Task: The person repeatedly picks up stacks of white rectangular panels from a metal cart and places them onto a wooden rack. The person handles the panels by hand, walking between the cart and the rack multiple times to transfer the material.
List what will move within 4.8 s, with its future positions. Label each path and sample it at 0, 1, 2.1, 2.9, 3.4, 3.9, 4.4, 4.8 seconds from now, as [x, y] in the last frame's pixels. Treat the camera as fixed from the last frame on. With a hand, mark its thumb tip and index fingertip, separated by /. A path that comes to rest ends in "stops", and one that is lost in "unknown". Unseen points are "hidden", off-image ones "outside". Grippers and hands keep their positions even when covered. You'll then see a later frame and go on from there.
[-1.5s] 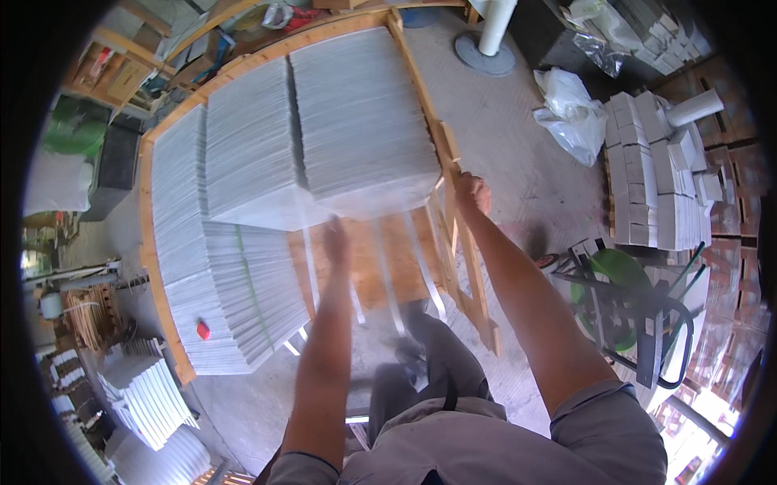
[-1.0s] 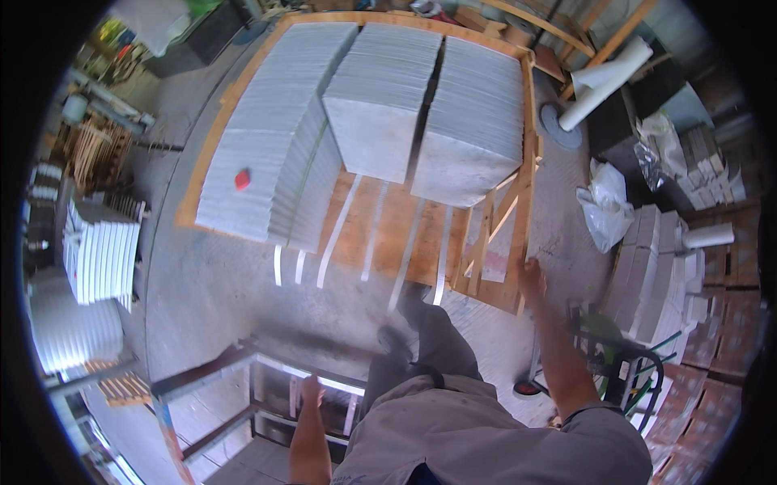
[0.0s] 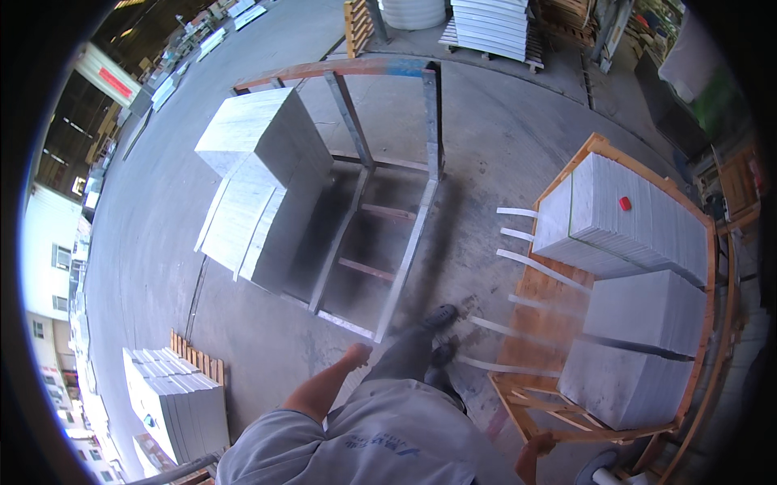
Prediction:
left hand: [370, 352]/[370, 356] [290, 409]/[296, 412] [236, 371]/[243, 372] [199, 298]/[205, 300] [193, 249]/[200, 254] [199, 172]/[206, 176] [209, 147]/[212, 153] [206, 149]/[210, 154]
right hand: [553, 434]/[547, 440] [502, 413]/[515, 416] [314, 291]/[322, 296] [292, 340]/[295, 345] [262, 247]/[266, 254] [263, 157]/[279, 162] [265, 148]/[281, 155] [261, 148]/[276, 156]

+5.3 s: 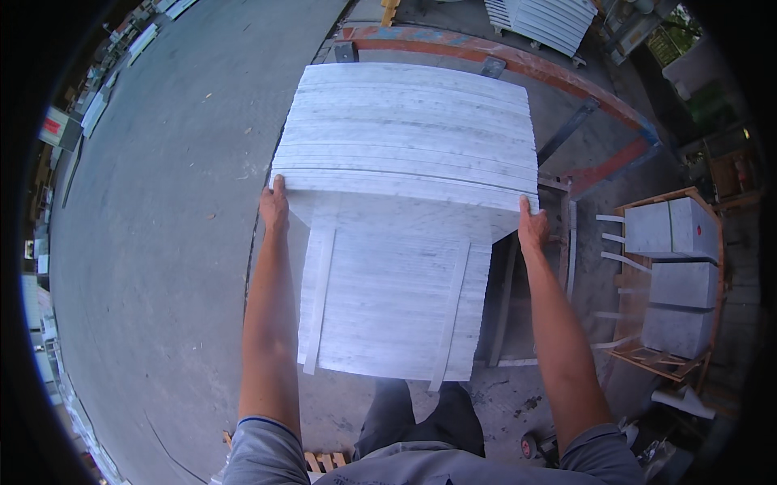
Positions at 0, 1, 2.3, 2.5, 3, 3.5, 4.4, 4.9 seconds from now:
white marble panels: [404, 209] [397, 241] [452, 432] [471, 444] [527, 447] [579, 415] [643, 350] [661, 318]
left hand: [280, 177]/[279, 188] [284, 219]/[301, 227] [361, 408]/[364, 411] [396, 412]/[394, 407] [489, 415]/[489, 413] [555, 390]/[550, 390] [619, 358]/[623, 345] [658, 304]/[665, 292]
right hand: [524, 197]/[539, 214] [481, 235]/[475, 238] [515, 461]/[510, 454] [515, 477]/[513, 471] [556, 479]/[555, 473] [605, 439]/[602, 435] [670, 362]/[667, 359] [677, 334]/[672, 333]

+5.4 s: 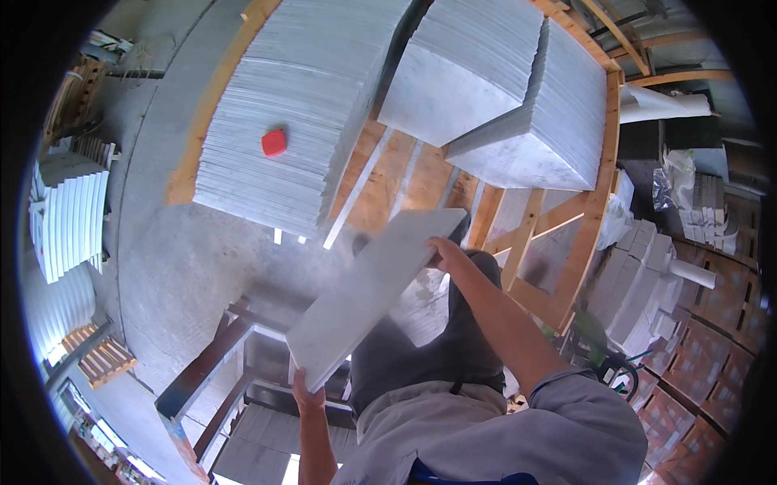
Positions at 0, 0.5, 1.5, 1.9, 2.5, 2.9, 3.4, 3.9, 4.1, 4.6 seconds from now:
white marble panels: [368, 291] [357, 270] [410, 234] [435, 219] [444, 231] [447, 250] [445, 254] [450, 251] [453, 233] [460, 215]
left hand: [319, 378]/[303, 369] [319, 350]/[310, 347] [321, 299]/[342, 301] [382, 252]/[388, 262] [393, 235]/[397, 244] [393, 227]/[395, 237] [394, 220]/[394, 230] [394, 230]/[400, 240] [409, 260]/[418, 266] [426, 276]/[432, 277]
right hand: [426, 240]/[423, 240] [401, 220]/[399, 222] [440, 234]/[437, 234] [474, 203]/[471, 205] [477, 192]/[473, 197] [460, 199]/[456, 200] [449, 189]/[449, 191] [456, 195]/[460, 199] [485, 207]/[492, 216] [512, 211]/[504, 217]

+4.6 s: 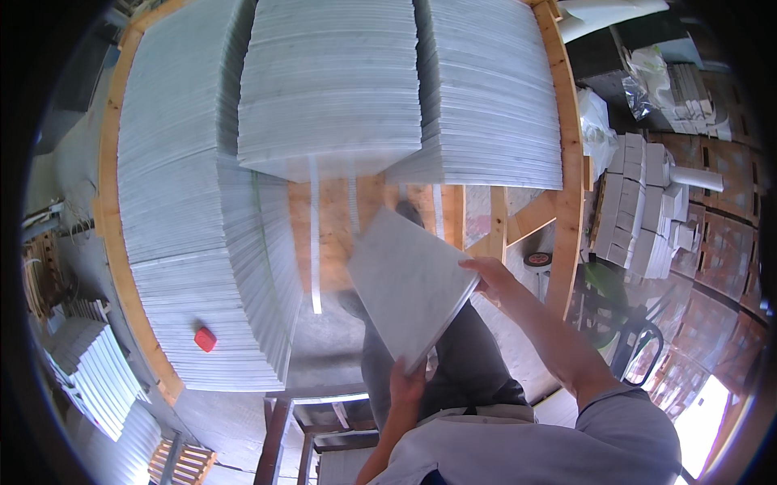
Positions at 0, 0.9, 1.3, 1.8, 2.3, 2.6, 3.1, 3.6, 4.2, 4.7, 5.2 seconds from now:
white marble panels: [410, 285] [369, 273] [338, 240] [325, 229] [326, 228] [322, 225] [325, 221] [318, 210] [304, 167] [326, 153] [326, 153]
left hand: [400, 358]/[407, 350] [317, 337]/[322, 330] [282, 292]/[278, 284] [254, 273]/[249, 266] [255, 269]/[250, 260] [245, 255]/[243, 249] [247, 244]/[249, 240] [233, 227]/[258, 226] [247, 164]/[260, 173] [330, 332]/[330, 326] [314, 404]/[315, 399]
right hand: [463, 265]/[459, 268] [434, 273]/[426, 275] [415, 251]/[406, 254] [401, 241]/[389, 244] [404, 240]/[391, 245] [397, 234]/[383, 237] [402, 226]/[388, 229] [403, 207]/[387, 212] [467, 276]/[454, 273] [557, 311]/[568, 303] [552, 309]/[560, 307]

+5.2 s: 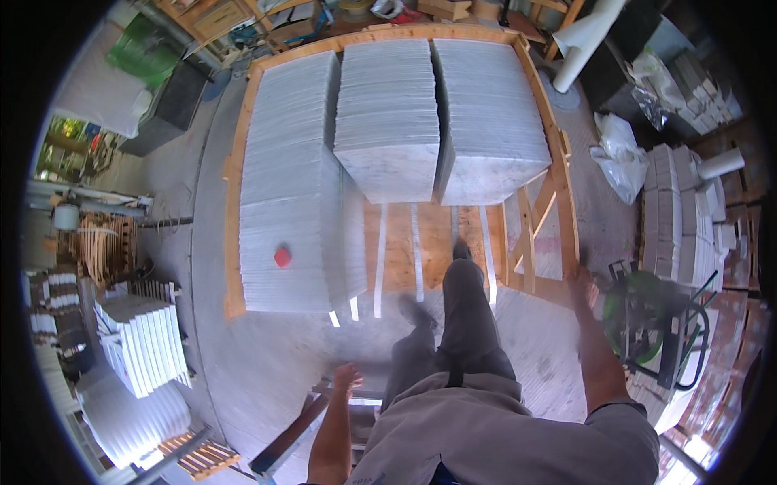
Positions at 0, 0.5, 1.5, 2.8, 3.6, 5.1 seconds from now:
left hand: [353, 364]/[356, 365] [392, 381]/[397, 381] [515, 436]/[514, 430] [571, 459]/[571, 453] outside outside
right hand: [571, 271]/[580, 272] [572, 267]/[576, 267] [550, 234]/[555, 224] [494, 449]/[493, 442] [503, 479]/[506, 475] outside

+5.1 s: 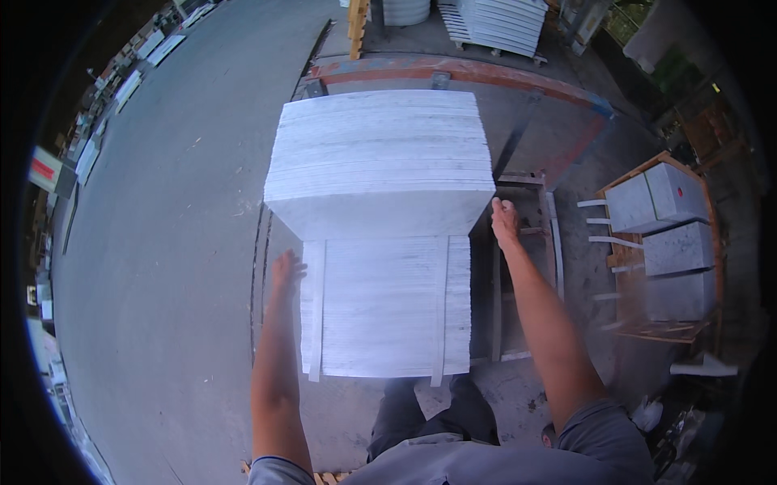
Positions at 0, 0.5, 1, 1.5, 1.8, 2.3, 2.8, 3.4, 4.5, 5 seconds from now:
white marble panels: [381, 213] [380, 211] [381, 211] [379, 216] [380, 220] [384, 240] [384, 256] [443, 403] [560, 414] [606, 385]
left hand: [289, 250]/[294, 254] [273, 193]/[271, 198] [275, 196]/[271, 205] [274, 207]/[272, 215] [262, 218]/[270, 225] [294, 247]/[297, 243] [288, 260]/[294, 262] [342, 411]/[349, 411] [518, 375]/[519, 378] [595, 360]/[588, 362]
right hand: [494, 200]/[498, 204] [484, 184]/[500, 191] [483, 184]/[501, 193] [486, 190]/[501, 204] [465, 199]/[465, 214] [456, 219]/[453, 221] [456, 253]/[455, 248] [512, 427]/[517, 412] [601, 443]/[597, 439] [628, 411]/[629, 406]

